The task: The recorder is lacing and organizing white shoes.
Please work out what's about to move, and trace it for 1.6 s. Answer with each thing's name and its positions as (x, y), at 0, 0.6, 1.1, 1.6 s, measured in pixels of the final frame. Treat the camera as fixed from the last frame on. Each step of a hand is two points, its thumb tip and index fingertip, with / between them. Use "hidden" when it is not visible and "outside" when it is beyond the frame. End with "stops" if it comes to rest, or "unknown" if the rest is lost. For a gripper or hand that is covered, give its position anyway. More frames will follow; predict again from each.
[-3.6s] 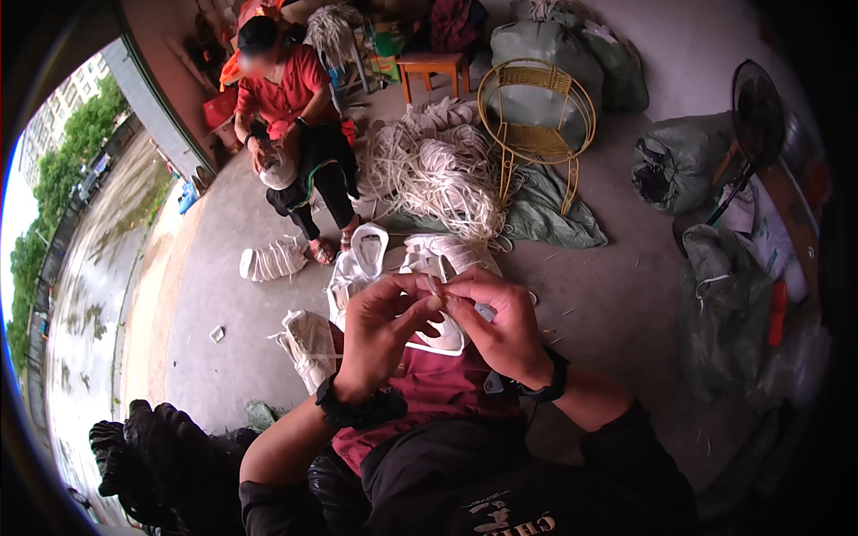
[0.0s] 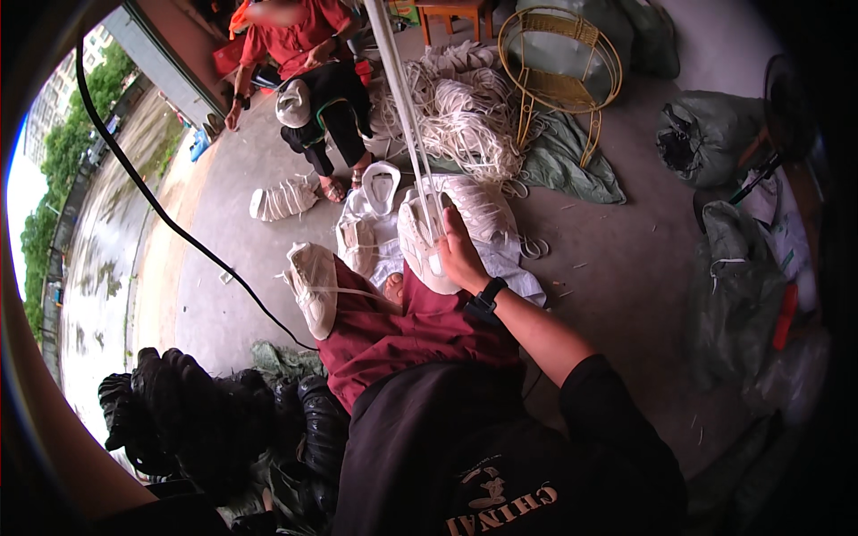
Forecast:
white sneaker: (426, 241) (426, 243) (426, 254) (412, 269)
right hand: (448, 234)/(451, 206) (442, 243)/(450, 207) (435, 249)/(448, 215) (429, 265)/(434, 231)

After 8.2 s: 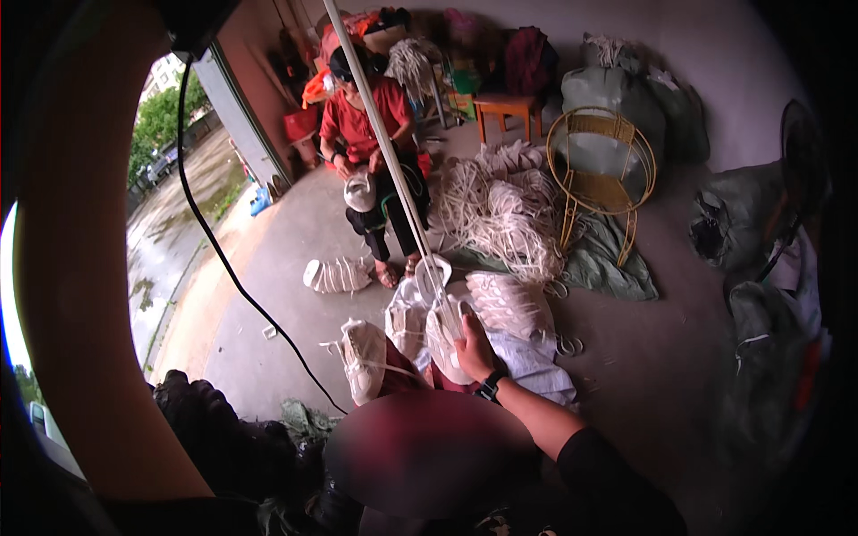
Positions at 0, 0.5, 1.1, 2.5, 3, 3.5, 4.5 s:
white sneaker: (449, 339) (452, 347) (457, 354) (450, 344) (444, 334) (447, 332) (440, 316)
white shoelace: (382, 141) (356, 69) (367, 53) (372, 123) (389, 182) (403, 231) (435, 312)
right hand: (461, 337)/(468, 312) (466, 345)/(476, 319) (470, 351)/(479, 326) (461, 342)/(470, 317) (457, 333)/(464, 310) (466, 337)/(477, 304) (443, 319)/(442, 316)

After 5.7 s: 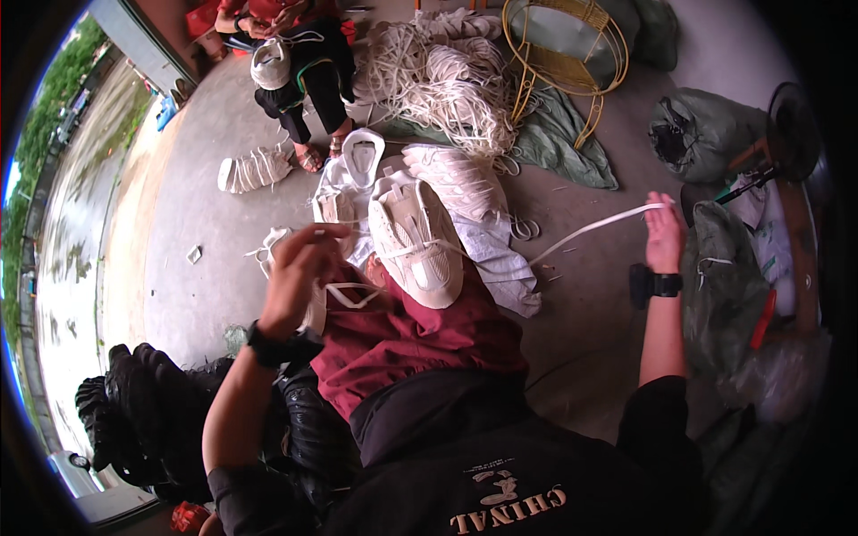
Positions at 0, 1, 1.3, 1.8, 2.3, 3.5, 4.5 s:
white sneaker: (416, 244) (439, 231) (437, 232) (439, 233) (442, 230) hidden (445, 233)
white shoelace: (456, 249) (445, 227) (442, 226) (444, 227) (459, 226) stops
left hand: (327, 241)/(349, 233) (434, 207)/(444, 204) (442, 207)/(443, 217) (444, 224)/(443, 228) (444, 227)/(441, 226) unknown
right hand: (670, 199)/(665, 191) (459, 227)/(465, 214) (459, 222)/(463, 218) (458, 220)/(469, 227) (486, 205)/(477, 214) (511, 206)/(496, 210) (482, 220)/(478, 227)

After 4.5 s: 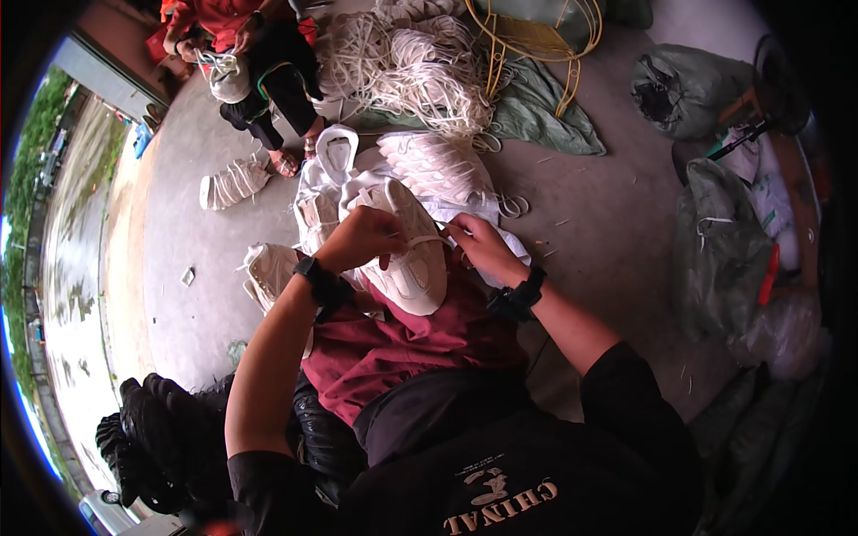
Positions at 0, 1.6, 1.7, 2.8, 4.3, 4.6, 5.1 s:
white sneaker: (408, 251) (396, 257) (396, 257) (390, 258) (400, 256) (399, 251) (394, 251)
white shoelace: (426, 239) (407, 262) (407, 262) (397, 262) (400, 250) (400, 251) (392, 257)
right hand: (452, 225)/(449, 233) (429, 251)/(434, 252) (428, 252)/(433, 252) (414, 256)/(423, 252) (394, 229)/(399, 182) (396, 232)/(398, 170) (388, 240)/(385, 174)

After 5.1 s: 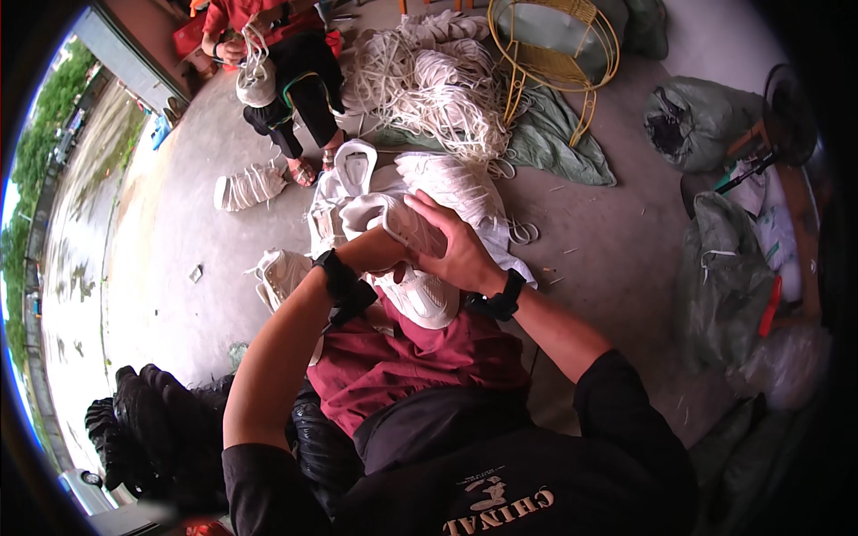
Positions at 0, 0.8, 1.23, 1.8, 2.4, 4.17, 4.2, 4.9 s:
white shoelace: (414, 271) (412, 278) (406, 260) (414, 274) (417, 276) (349, 246) (339, 245) (420, 267)
left hand: (423, 250)/(425, 252) (419, 269)/(415, 272) (413, 259)/(408, 261) (413, 266)/(406, 261) (412, 264)/(406, 259) (257, 223)/(253, 224) (230, 219)/(227, 221) (418, 266)/(404, 255)
right hand: (413, 254)/(415, 193) (419, 258)/(410, 202) (418, 258)/(409, 209) (444, 266)/(445, 256) (435, 277)/(445, 277) (452, 267)/(456, 268) (450, 266)/(454, 268) (447, 268)/(449, 268)

